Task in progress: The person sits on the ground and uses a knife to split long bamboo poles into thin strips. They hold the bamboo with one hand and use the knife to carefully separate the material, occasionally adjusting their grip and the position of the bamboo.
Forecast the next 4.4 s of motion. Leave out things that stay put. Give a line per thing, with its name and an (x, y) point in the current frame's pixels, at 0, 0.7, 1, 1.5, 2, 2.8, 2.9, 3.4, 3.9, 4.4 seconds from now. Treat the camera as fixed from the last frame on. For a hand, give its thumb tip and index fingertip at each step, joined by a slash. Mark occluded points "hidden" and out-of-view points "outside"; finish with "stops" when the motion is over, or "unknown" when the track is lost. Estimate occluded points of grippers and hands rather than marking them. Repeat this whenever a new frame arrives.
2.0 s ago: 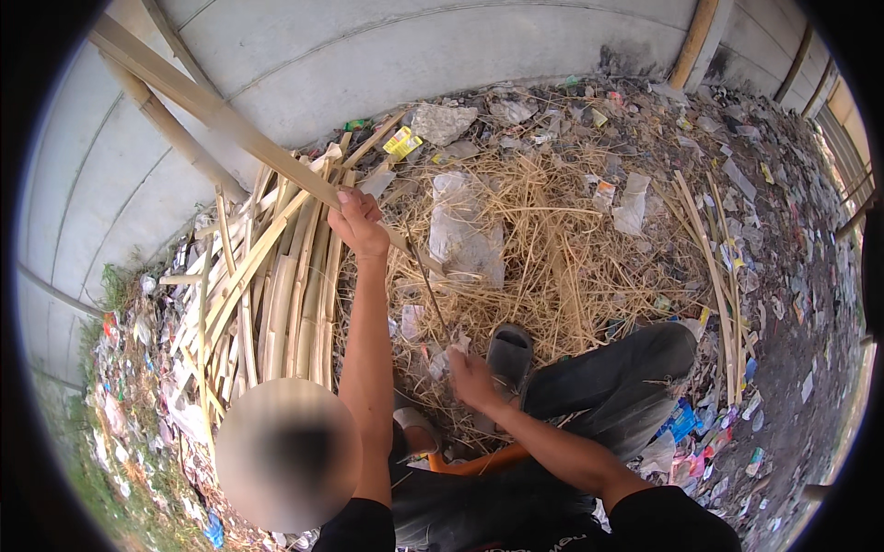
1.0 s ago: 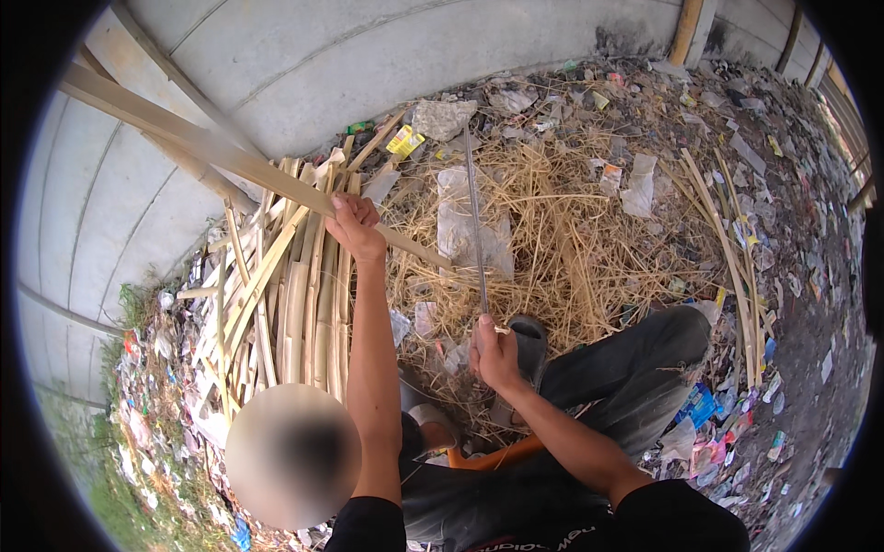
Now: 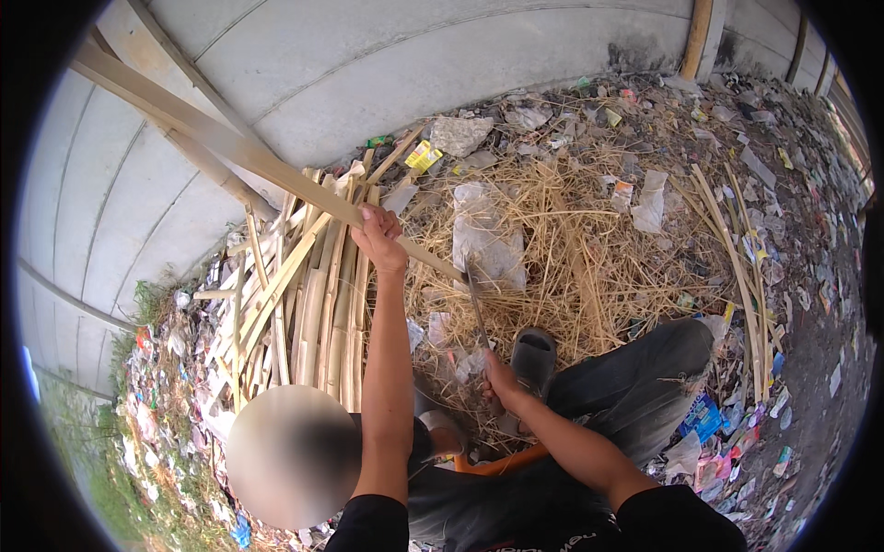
long bamboo slat: (283, 175) (246, 117) (236, 160) (258, 206) (233, 192) (327, 169) (374, 193) (444, 196) (519, 151) (484, 60)
machete: (479, 320) (481, 314) (482, 317) (475, 340) (475, 335) (531, 268) (552, 224) (610, 194) (615, 160) (524, 115)
left hand: (363, 205)/(376, 223) (236, 83)/(223, 87) unknown
right hand: (487, 351)/(485, 376) (493, 344)/(492, 370) (491, 346)/(491, 371) (486, 352)/(481, 379) (489, 349)/(484, 378) (486, 295)/(498, 304) (503, 233)/(511, 242) (555, 207)/(571, 196) (547, 131)/(548, 129) (469, 176)/(482, 172)

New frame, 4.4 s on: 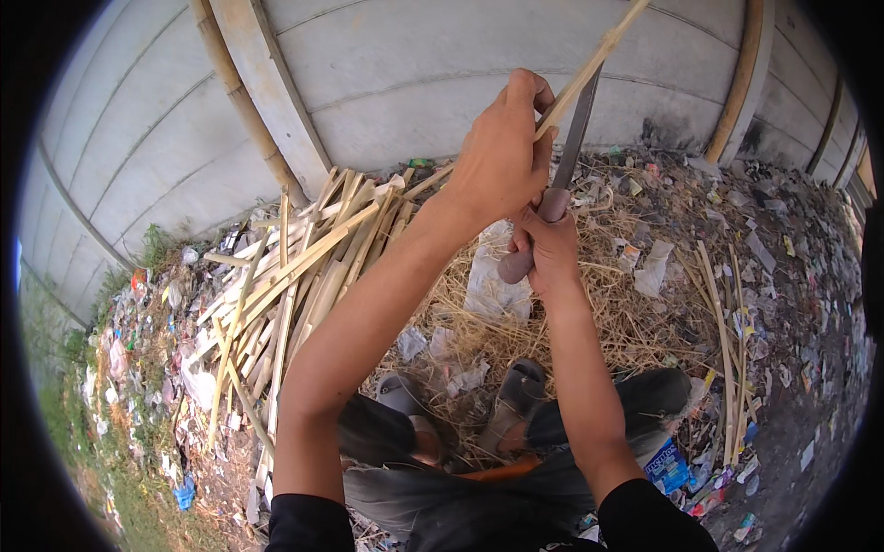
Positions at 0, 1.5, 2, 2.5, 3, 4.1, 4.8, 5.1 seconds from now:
long bamboo slat: (550, 119) (437, 80) (412, 83) (395, 86) (395, 96) (443, 83) (421, 82) (412, 83)
machete: (566, 166) (534, 240) (517, 269) (494, 300) (487, 309) (495, 314) (528, 332) (616, 247)
left hand: (548, 135)/(533, 102) (443, 55)/(451, 87) (418, 60)/(430, 87) (402, 68)/(414, 97) (400, 70)/(411, 97) (463, 68)/(461, 87) (440, 68)/(437, 88) (420, 64)/(426, 90)
right hand: (517, 202)/(525, 203) (551, 278)/(517, 316) (531, 299)/(510, 340) (506, 327)/(497, 365) (498, 331)/(489, 370) (505, 342)/(491, 376) (523, 347)/(502, 373) (588, 295)/(538, 311)

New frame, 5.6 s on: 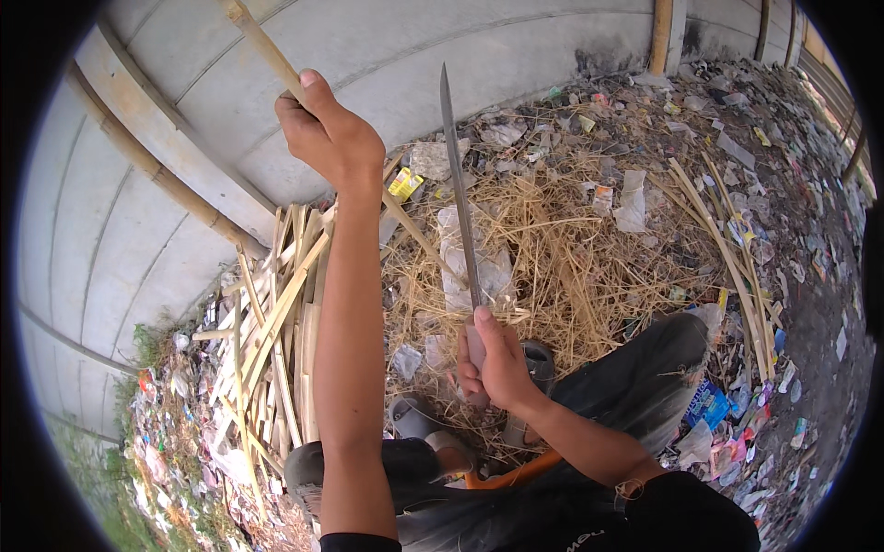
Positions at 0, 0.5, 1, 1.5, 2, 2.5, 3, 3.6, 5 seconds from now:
long bamboo slat: (301, 94) (297, 107) (285, 121) (287, 192) (325, 161) (345, 154) (319, 180) (325, 178) (292, 206)
machete: (468, 248) (465, 319) (480, 340) (479, 318) (462, 307) (481, 297) (514, 239) (478, 294) (467, 326)
left hand: (301, 73)/(326, 101) (303, 75)/(319, 102) (286, 87)/(303, 113) (229, 138)/(250, 156) (285, 89)/(307, 121) (315, 71)/(325, 112) (271, 99)/(280, 144) (282, 97)/(283, 148) (242, 142)/(246, 173)
right hand: (483, 314)/(467, 356) (475, 347)/(474, 382) (483, 358)/(484, 386) (485, 339)/(482, 368) (490, 342)/(483, 379) (494, 348)/(483, 374) (491, 327)/(470, 352) (483, 348)/(478, 375) (484, 358)/(494, 383)

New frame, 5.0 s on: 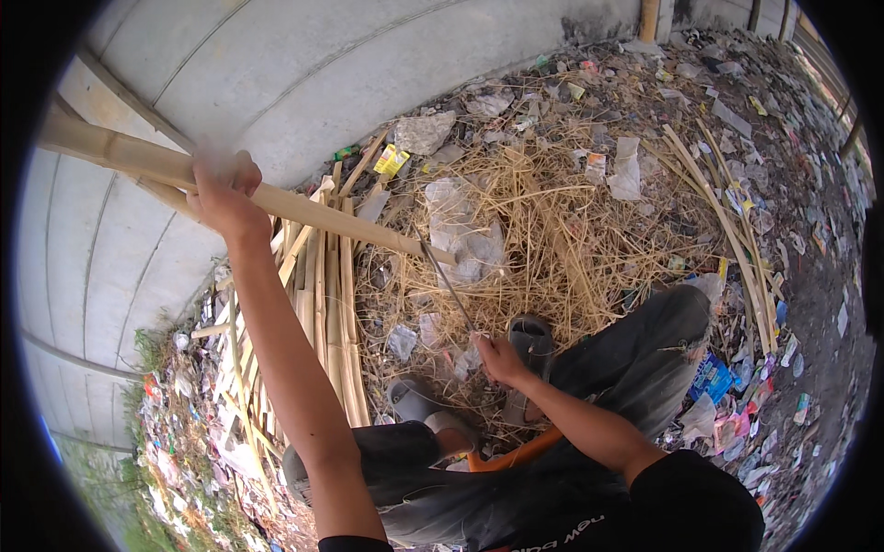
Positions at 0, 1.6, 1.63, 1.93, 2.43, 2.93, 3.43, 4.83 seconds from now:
long bamboo slat: (262, 197) (241, 191) (243, 189) (292, 149) (302, 140) (285, 147) (237, 194) (246, 296)
machete: (459, 304) (475, 247) (490, 216) (463, 282) (469, 266) (476, 330) (634, 258) (432, 244)
left hand: (205, 139)/(213, 169) (212, 160)/(237, 196) (217, 155)/(240, 194) (260, 96)/(277, 148) (277, 80)/(286, 134) (247, 97)/(268, 143) (190, 153)/(205, 179) (72, 367)/(95, 395)
right hand: (477, 335)/(490, 361) (509, 303)/(507, 352) (520, 291)/(512, 344) (507, 332)/(507, 364) (494, 332)/(493, 355) (492, 363)/(491, 391) (645, 292)/(627, 324) (467, 309)/(482, 315)

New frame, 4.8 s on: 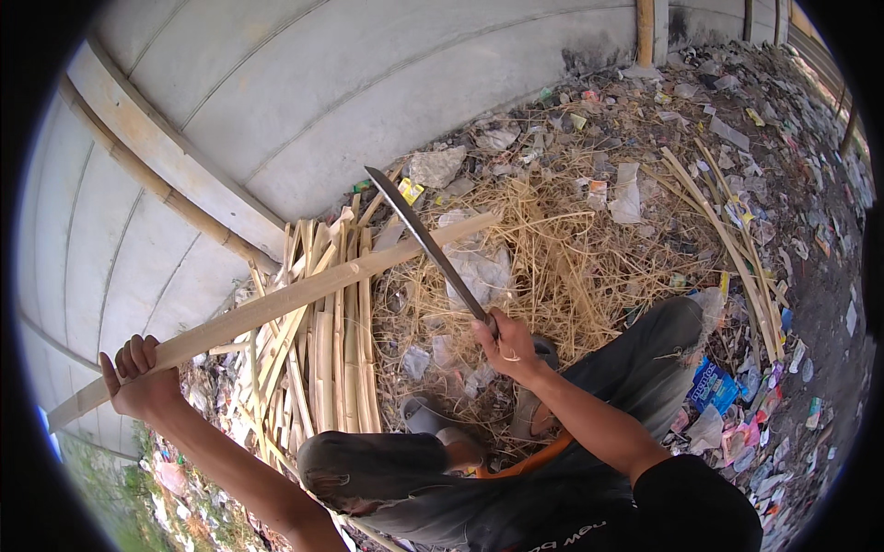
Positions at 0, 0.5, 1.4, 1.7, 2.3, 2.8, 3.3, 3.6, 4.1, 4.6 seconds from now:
long bamboo slat: (276, 304) (295, 281) (313, 306) (310, 334) (283, 358) (297, 401) (326, 402) (370, 390) (375, 377) (398, 382)
machete: (445, 266) (490, 257) (665, 293) (655, 310) (647, 298) hidden hidden hidden hidden hidden
blue utility knife: hidden hidden hidden (604, 376) (612, 303) (606, 157) (381, 223) (358, 264) (378, 297) (424, 274)
left hand: (102, 348)/(123, 376) (127, 367)/(145, 387) (169, 354)/(182, 371) (173, 369)/(187, 392) (165, 426)/(183, 443) (212, 529)/(236, 529) (293, 536)/(289, 505) outside/(460, 539) (396, 395)/(392, 388) (411, 382)/(409, 376)
right hand: (475, 324)/(489, 331) (503, 297)/(510, 307) (693, 317)/(712, 293) (665, 357)/(668, 352) (626, 361)/(629, 355) (592, 181)/(600, 179) (353, 257)/(368, 267) (345, 310)/(372, 312) (365, 320)/(403, 302) (427, 290)/(435, 277)

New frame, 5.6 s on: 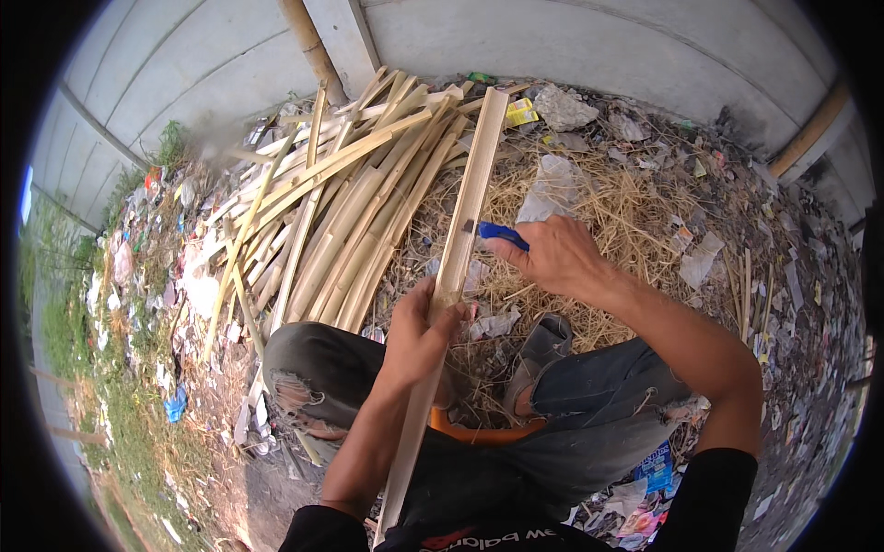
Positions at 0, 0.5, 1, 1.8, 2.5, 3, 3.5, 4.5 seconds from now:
long bamboo slat: (442, 310) (469, 320) (476, 324) (482, 307) (447, 302) (455, 301) (455, 305) (453, 314)
blue utility knife: (501, 235) (563, 205) (677, 135) (533, 196) (492, 301) (483, 309) (482, 302) (602, 154)
left hand: (460, 306)/(458, 296) (491, 326)/(487, 312) (486, 354)/(485, 337) (497, 329)/(494, 279) (466, 324)/(477, 300) (473, 317)/(475, 304) (474, 332)/(472, 325) (459, 359)/(455, 341)
right hand: (499, 240)/(538, 243) (552, 214)/(584, 237) (670, 134)/(677, 175) (498, 241)/(533, 229) (474, 318)/(530, 314) (468, 328)/(526, 321) (467, 323)/(519, 312) (598, 153)/(610, 188)

